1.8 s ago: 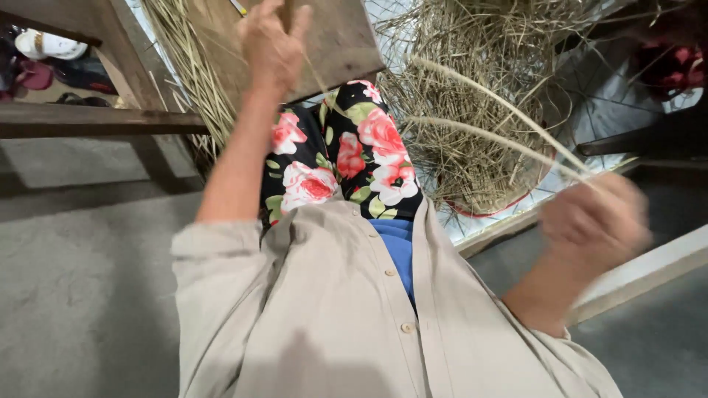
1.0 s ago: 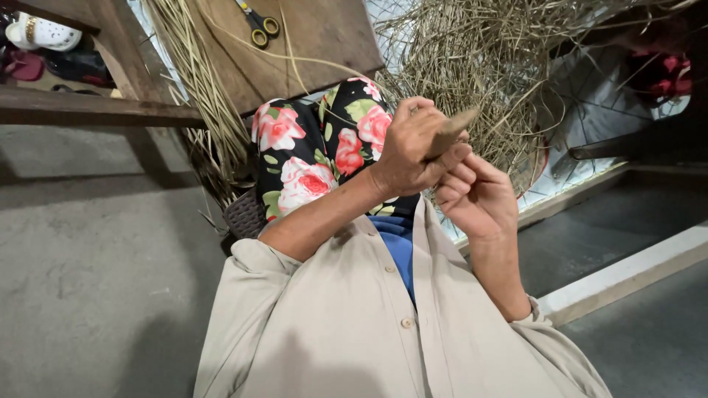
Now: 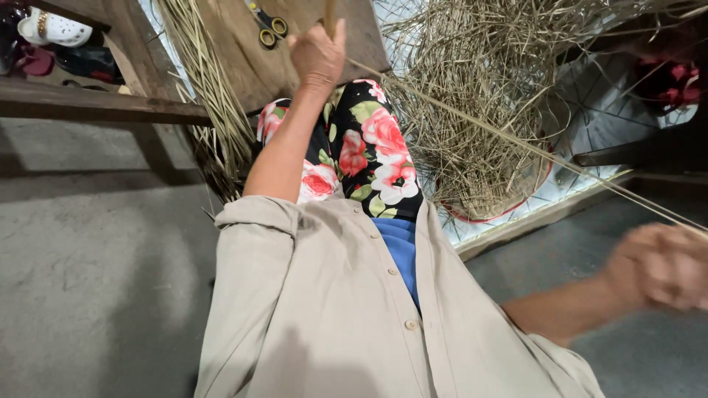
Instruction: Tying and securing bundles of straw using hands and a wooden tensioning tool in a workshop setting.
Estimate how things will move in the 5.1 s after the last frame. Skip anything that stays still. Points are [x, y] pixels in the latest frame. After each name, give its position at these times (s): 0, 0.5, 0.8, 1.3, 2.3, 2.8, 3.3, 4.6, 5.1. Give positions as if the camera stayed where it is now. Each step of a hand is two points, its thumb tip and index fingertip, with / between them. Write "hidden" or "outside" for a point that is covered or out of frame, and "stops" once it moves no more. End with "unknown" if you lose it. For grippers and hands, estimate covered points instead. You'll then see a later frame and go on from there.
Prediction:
flat wooden tool: [330, 18] [397, 68] [418, 90] [354, 29] [407, 57] [296, 19] [265, 20] hidden [240, 158]
long straw strands: [503, 135] [507, 165] [356, 105] [389, 129] [425, 134] [471, 114] [466, 133] [380, 152] [201, 112]
left hand: [343, 19]/[333, 39] [404, 95]/[386, 111] [418, 110]/[397, 122] [357, 40]/[336, 53] [418, 72]/[412, 91] [307, 17]/[297, 38] [275, 24]/[261, 37] [272, 168]/[281, 170] [231, 177]/[228, 168]
right hand: [701, 305]/[707, 289] [415, 132]/[410, 124] [391, 140]/[391, 152] [433, 181]/[431, 195] [438, 160]/[436, 172] [634, 188]/[642, 205] outside [581, 83]/[581, 85] [380, 112]/[372, 105]

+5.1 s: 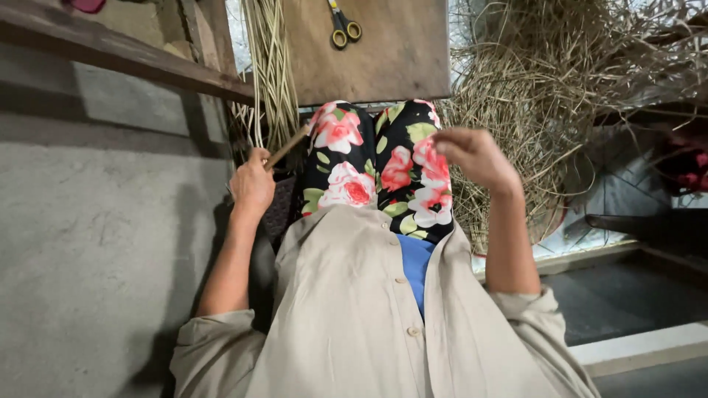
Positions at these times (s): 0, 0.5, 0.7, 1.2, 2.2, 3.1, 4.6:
flat wooden tool: [281, 151] [255, 162] [246, 165] [277, 147] [418, 145] hidden [388, 135]
long straw strands: hidden hidden hidden hidden [451, 145] [361, 119] [427, 88]
left hand: [269, 168]/[268, 159] [259, 175]/[257, 170] [246, 191]/[238, 179] [310, 173]/[310, 175] [444, 163]/[443, 140] unknown
right hand: [439, 144]/[432, 135] [487, 178]/[487, 173] [500, 191]/[493, 188] [463, 192]/[461, 192] [453, 146]/[452, 139] [516, 197]/[510, 199] [474, 194]/[470, 194]

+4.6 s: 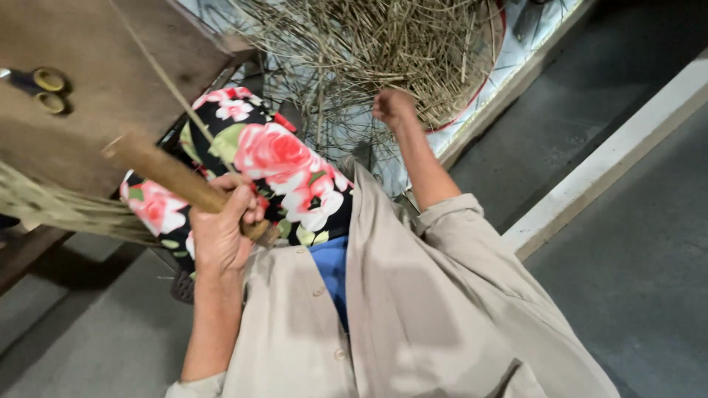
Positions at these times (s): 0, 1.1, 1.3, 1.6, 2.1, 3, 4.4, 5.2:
flat wooden tool: [190, 187] [177, 183] [138, 205] [63, 238] [22, 231] [195, 186] [143, 225] [217, 215]
long straw strands: [177, 94] [144, 84] [152, 105] [196, 193] [153, 153] [273, 193] [182, 168] [283, 156]
left hand: [252, 187]/[245, 180] [240, 174]/[234, 169] [223, 185]/[215, 177] [162, 202]/[125, 210] outside [259, 189]/[245, 198] [204, 224]/[189, 223] [271, 214]/[266, 211]
right hand: [381, 92]/[378, 94] [283, 122]/[275, 115] [226, 186]/[221, 183] [259, 187]/[258, 186] [413, 79]/[414, 91] [246, 111]/[258, 110] outside [277, 185]/[278, 183]

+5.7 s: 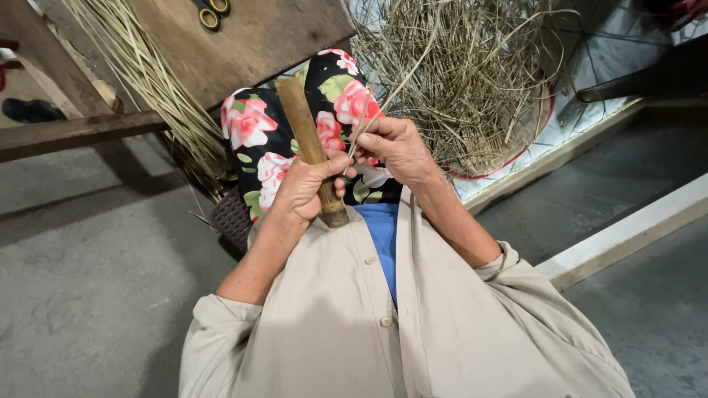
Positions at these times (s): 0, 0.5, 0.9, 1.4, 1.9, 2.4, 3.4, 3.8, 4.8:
flat wooden tool: [311, 149] [301, 135] [322, 140] [347, 173] [260, 98] [300, 75] [329, 21] [193, 3] [113, 12]
long straw strands: [382, 108] [372, 111] [355, 136] [342, 134] [330, 132] [342, 137] [347, 113] [318, 108] [315, 142]
left hand: [351, 159]/[348, 160] [342, 152]/[339, 151] [332, 156]/[331, 156] [332, 170]/[337, 165] [261, 111]/[262, 117] [309, 112]/[309, 109] [332, 32]/[319, 52] outside/[214, 30] outside/[180, 36]
right hand: [358, 139]/[355, 137] [355, 136]/[359, 140] [359, 143]/[362, 146] [354, 185]/[345, 168] [393, 159]/[389, 160] [373, 147]/[374, 158] [369, 152]/[374, 167] [405, 174]/[405, 186] [394, 185]/[396, 200]

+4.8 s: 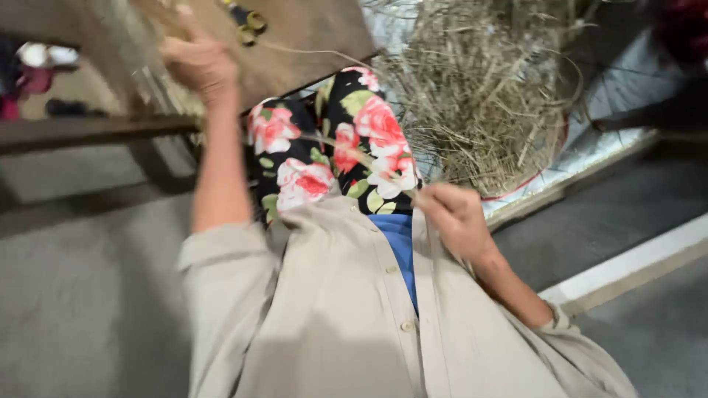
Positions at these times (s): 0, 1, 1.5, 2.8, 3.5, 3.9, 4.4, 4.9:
flat wooden tool: [168, 20] [299, 36] [387, 165] [357, 119] [388, 177] [269, 50] [376, 161] [339, 98]
long straw strands: [337, 146] [348, 124] [330, 100] [355, 148] [318, 114] [342, 133] [397, 154] [377, 170]
left hand: [207, 8]/[222, 44] [301, 35]/[292, 60] [398, 152]/[398, 143] [370, 108]/[362, 116] [390, 173]/[394, 152] [276, 51]/[274, 70] [375, 138]/[372, 146] [385, 117]/[373, 128]
right hand: [411, 191]/[412, 205] [392, 187]/[396, 196] [401, 156]/[416, 164] [383, 176]/[386, 188] [397, 178]/[397, 173] [392, 183]/[391, 193] [405, 160]/[404, 169] [387, 160]/[385, 150]

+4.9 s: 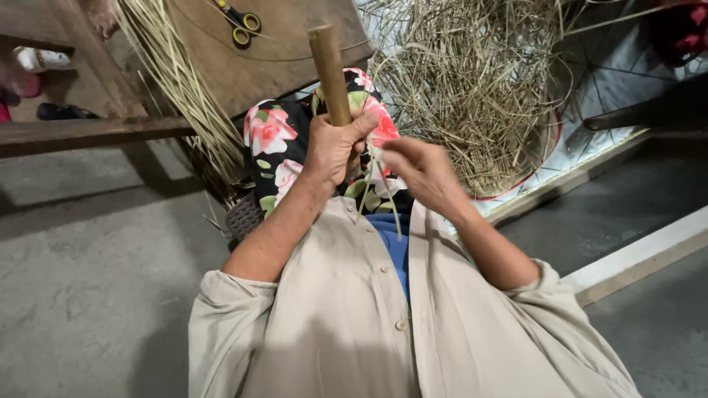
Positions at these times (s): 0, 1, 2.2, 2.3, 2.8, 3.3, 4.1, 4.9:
flat wooden tool: [334, 94] [222, 26] [357, 27] [333, 15] [416, 143] [382, 65] [446, 132] [306, 17]
long straw strands: [374, 166] [371, 101] [397, 135] [390, 130] [428, 159] [406, 132] [419, 187] [378, 139]
left hand: [381, 112]/[369, 124] [254, 31]/[245, 40] [362, 38]/[347, 64] [340, 24]/[322, 45] [431, 137]/[414, 139] [396, 65]/[387, 88] [448, 155]/[412, 170] [322, 36]/[311, 48]
right hand: [383, 155]/[381, 146] [405, 138]/[410, 144] [439, 186]/[444, 197] [447, 193]/[452, 205] [436, 163]/[437, 169] [422, 165]/[426, 175] [424, 173]/[427, 184] [451, 189]/[449, 197]

